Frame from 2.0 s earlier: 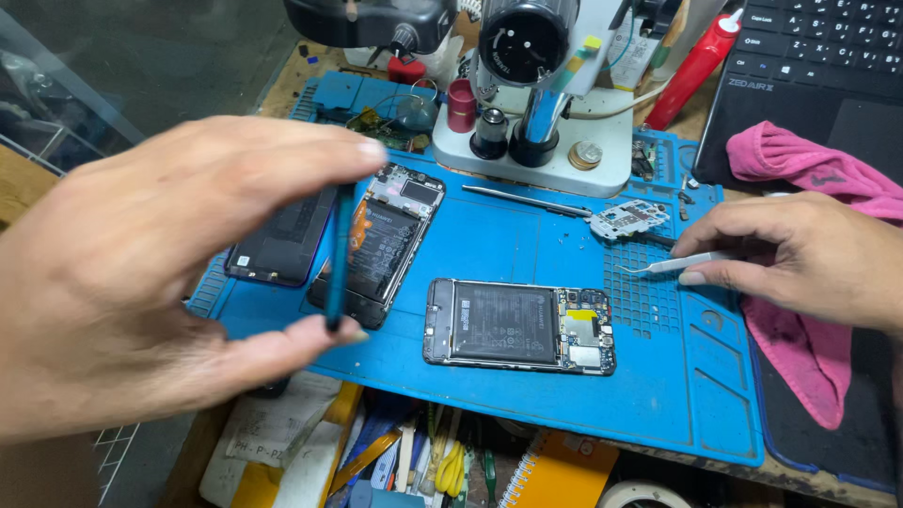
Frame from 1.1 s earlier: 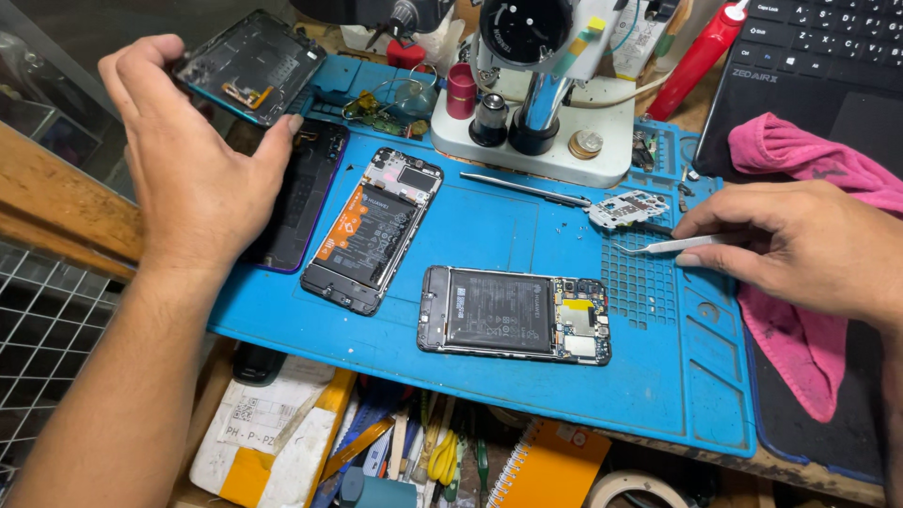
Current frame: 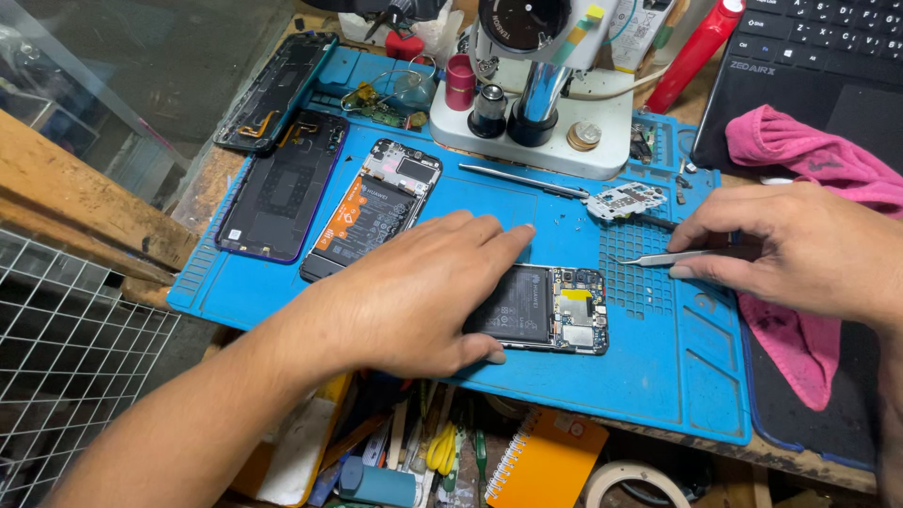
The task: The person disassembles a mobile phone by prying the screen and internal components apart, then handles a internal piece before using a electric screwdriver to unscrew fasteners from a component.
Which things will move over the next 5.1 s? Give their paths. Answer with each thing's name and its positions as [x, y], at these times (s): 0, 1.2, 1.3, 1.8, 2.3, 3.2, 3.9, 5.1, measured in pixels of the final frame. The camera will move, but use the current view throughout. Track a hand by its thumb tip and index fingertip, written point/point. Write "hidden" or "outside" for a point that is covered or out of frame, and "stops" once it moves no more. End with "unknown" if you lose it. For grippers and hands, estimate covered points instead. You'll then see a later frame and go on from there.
opened phone with yellow tape: [514, 306] [564, 222] [573, 227] [580, 218] [603, 204] [612, 202] [627, 226] [583, 215]
curved metal tweezers: [674, 257] hidden hidden hidden hidden hidden [717, 307] [717, 307]
black phone battery: [511, 303] [555, 245] [559, 249] [575, 250] hidden hidden hidden hidden
left hand: [493, 356]/[523, 229] [560, 288]/[573, 223] [564, 298]/[578, 229] [586, 329]/[581, 193] [633, 332]/[593, 164] [635, 329]/[597, 158] [644, 360]/[637, 180] [606, 337]/[572, 170]
right hand: [671, 278]/[669, 248] [605, 242]/[623, 220] [605, 234]/[624, 213] [602, 229]/[619, 197] [629, 207]/[626, 179] [615, 249]/[655, 217] [687, 171]/[757, 170] [806, 120]/[848, 81]

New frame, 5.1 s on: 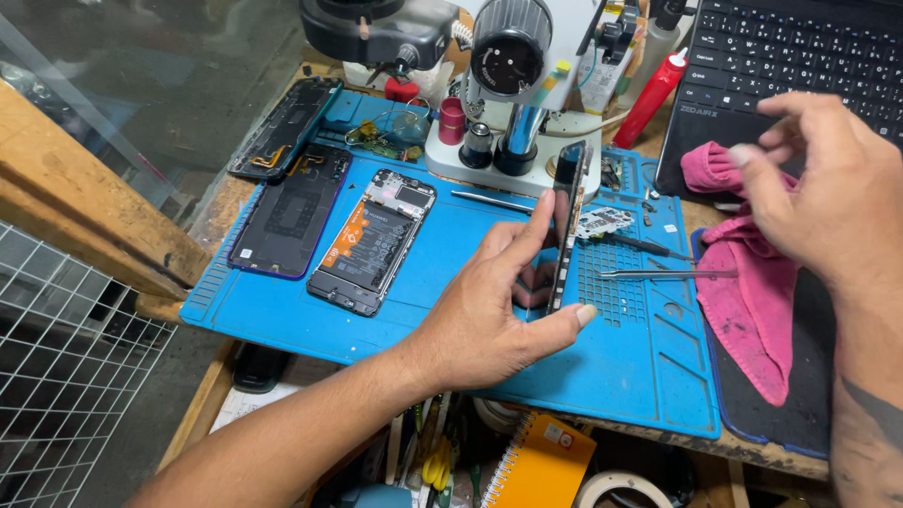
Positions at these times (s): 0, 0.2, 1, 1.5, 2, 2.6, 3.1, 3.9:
opened phone with yellow tape: [562, 230] [562, 230] [560, 236] [555, 235] [559, 233] [565, 231] [567, 231] [581, 220]
pink cloth: [744, 275] [744, 269] [742, 300] [757, 239] stops
left hand: [584, 325]/[549, 185] [586, 322]/[550, 185] [595, 335]/[536, 182] [605, 339]/[500, 169] [604, 337]/[503, 166] [603, 331]/[507, 164] [599, 331]/[510, 167] [575, 309]/[513, 166]
right hand: [734, 147]/[763, 117] [708, 180]/[746, 140] [687, 218]/[701, 213] [609, 272]/[593, 262] [609, 274]/[596, 263] [608, 271]/[597, 266] [612, 272]/[598, 267] [746, 176]/[758, 193]

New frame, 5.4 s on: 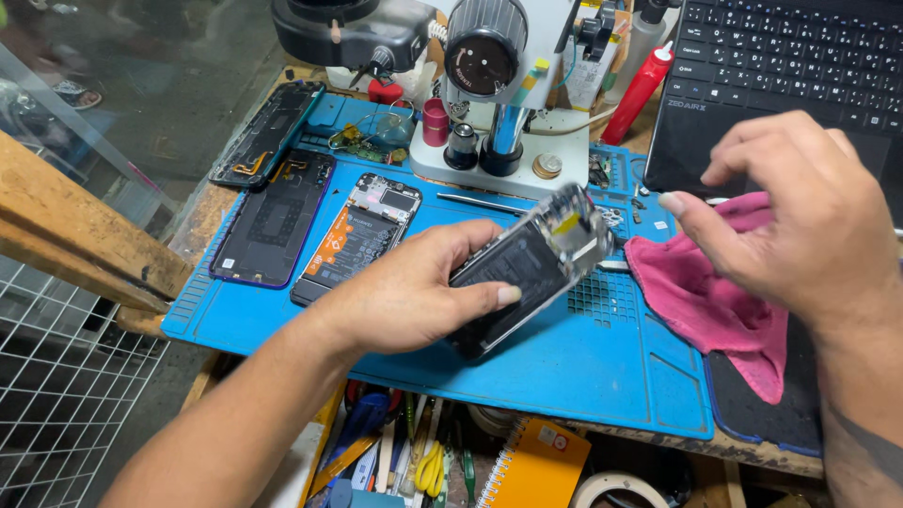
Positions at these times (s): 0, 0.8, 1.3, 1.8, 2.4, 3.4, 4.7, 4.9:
opened phone with yellow tape: [529, 271] [551, 241] [559, 242] [560, 242] [562, 243] [560, 243] [526, 244] [517, 240]
black phone battery: [511, 282] [539, 266] [549, 265] [551, 267] [553, 269] [550, 270] [525, 265] [512, 261]
left hand: [511, 301]/[527, 274] [548, 289]/[559, 240] [556, 295]/[570, 235] [559, 298]/[575, 238] [559, 300]/[574, 230] [553, 302]/[573, 230] [528, 261]/[546, 224] [496, 233]/[528, 196]
right hand: [678, 207]/[716, 192] [577, 247]/[588, 225] [581, 248]/[597, 226] [586, 242]/[603, 222] [591, 246]/[603, 224] [589, 249]/[594, 227] [577, 268]/[608, 227] [558, 310]/[577, 254]

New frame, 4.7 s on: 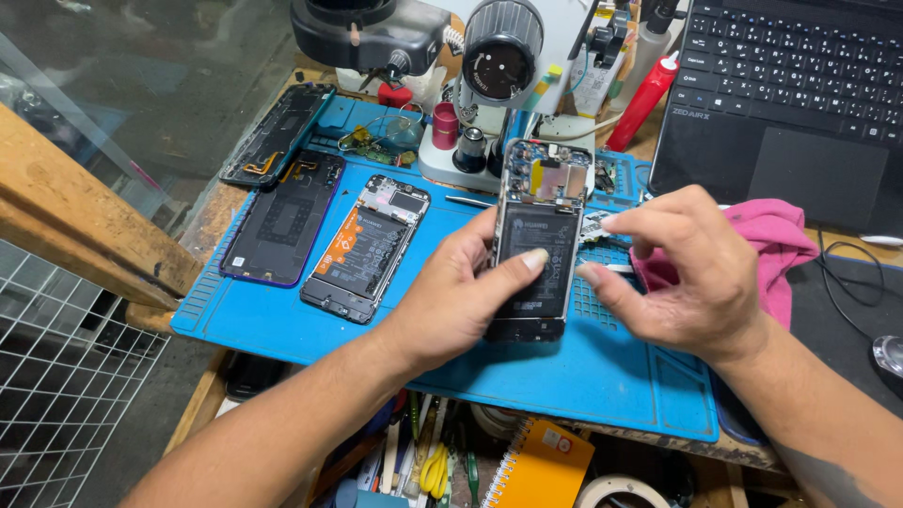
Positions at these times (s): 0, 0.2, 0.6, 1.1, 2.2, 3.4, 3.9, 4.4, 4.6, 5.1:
opened phone with yellow tape: [538, 240] [529, 236] [525, 246] [522, 255] [520, 219] [465, 353] [525, 275] [503, 258] [502, 262] [501, 297]
curved metal tweezers: [618, 268] [618, 268] [618, 268] [618, 268] [618, 268] [731, 204] [636, 232] [726, 192] [739, 199] [763, 285]
black phone battery: [536, 261] [524, 256] [522, 264] [519, 273] hidden [483, 348] [525, 261] [498, 242] [498, 245] [500, 281]
left hand: [540, 256]/[557, 221] [509, 229]/[539, 193] [478, 220]/[551, 232] [482, 226]/[541, 226] [506, 272]/[506, 179] [473, 340]/[474, 309] [508, 274]/[529, 241] [484, 255]/[502, 226] [490, 263]/[500, 230] [518, 296]/[518, 230]
right hand: [587, 265]/[620, 224] [568, 306]/[590, 250] [550, 318]/[568, 277] [531, 322]/[546, 298] [684, 188]/[694, 183] [730, 204]/[746, 174] [631, 233]/[635, 231] [708, 187]/[713, 182] [712, 196]/[722, 187] [715, 277]/[736, 237]

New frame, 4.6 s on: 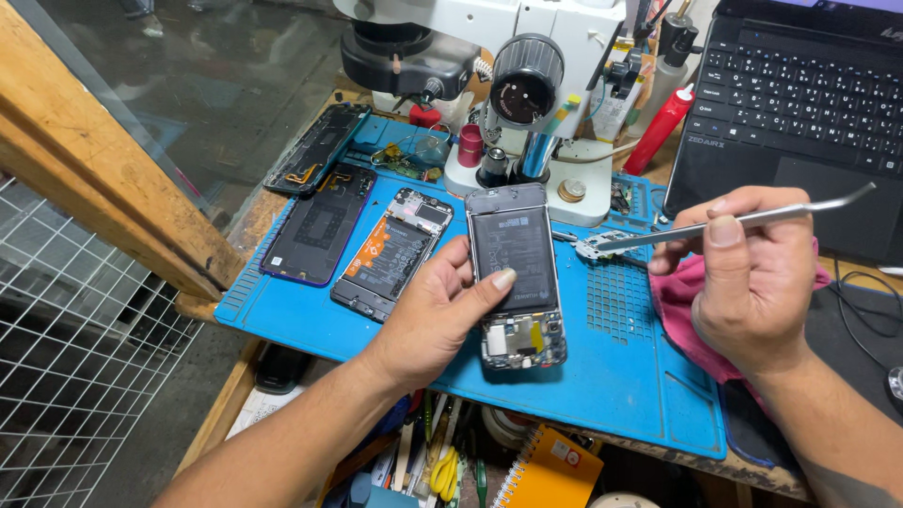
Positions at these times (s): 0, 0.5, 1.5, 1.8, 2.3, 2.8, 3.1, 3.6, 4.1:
opened phone with yellow tape: [516, 275] [513, 306] [531, 302] [544, 305] stops
curved metal tweezers: [734, 223] [744, 296] [721, 339] [729, 367] [756, 351] [760, 348] [716, 375] [753, 379] [698, 399]
black phone battery: [514, 260] [513, 291] [532, 291] [542, 297] [549, 301] stops
left hand: [505, 275]/[516, 246] [529, 305]/[531, 246] [548, 313]/[550, 242] [556, 324]/[563, 253] [565, 329]/[570, 254] [561, 328]/[571, 257] [557, 327]/[568, 256] [559, 334]/[570, 261] [559, 334]/[573, 262]
right hand: [712, 221]/[723, 214] [708, 291]/[728, 257] [682, 331]/[693, 299] [683, 350]/[687, 316] [703, 338]/[707, 306] [711, 335]/[721, 305] [663, 363]/[681, 336] [682, 332]/[695, 322] [641, 356]/[657, 351]

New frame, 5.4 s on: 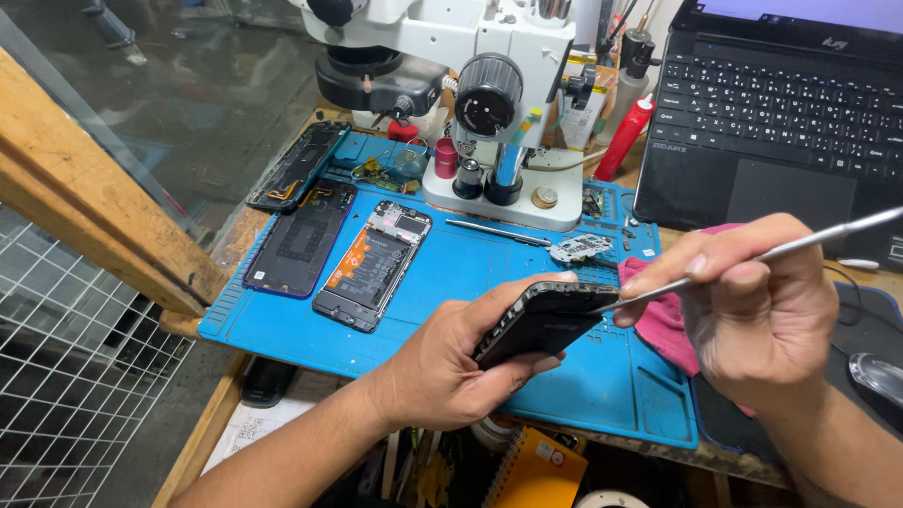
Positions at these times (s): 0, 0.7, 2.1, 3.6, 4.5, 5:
opened phone with yellow tape: [543, 322] [559, 320] [541, 298] [483, 262] [441, 372] [441, 372]
curved metal tweezers: [748, 261] [742, 228] [712, 239] [571, 314] stops
black phone battery: [543, 334] [556, 333] [530, 303] [604, 226] [642, 319] [576, 245]
left hand: [543, 366]/[568, 273] [557, 369]/[576, 279] [567, 359]/[578, 308] [520, 300]/[492, 176] [647, 331]/[648, 309] [543, 265]/[556, 247]
right hand: [740, 277]/[705, 268] [741, 246]/[701, 257] [694, 244]/[652, 272] [663, 222]/[660, 231] [682, 311]/[680, 286] [600, 267]/[595, 236]

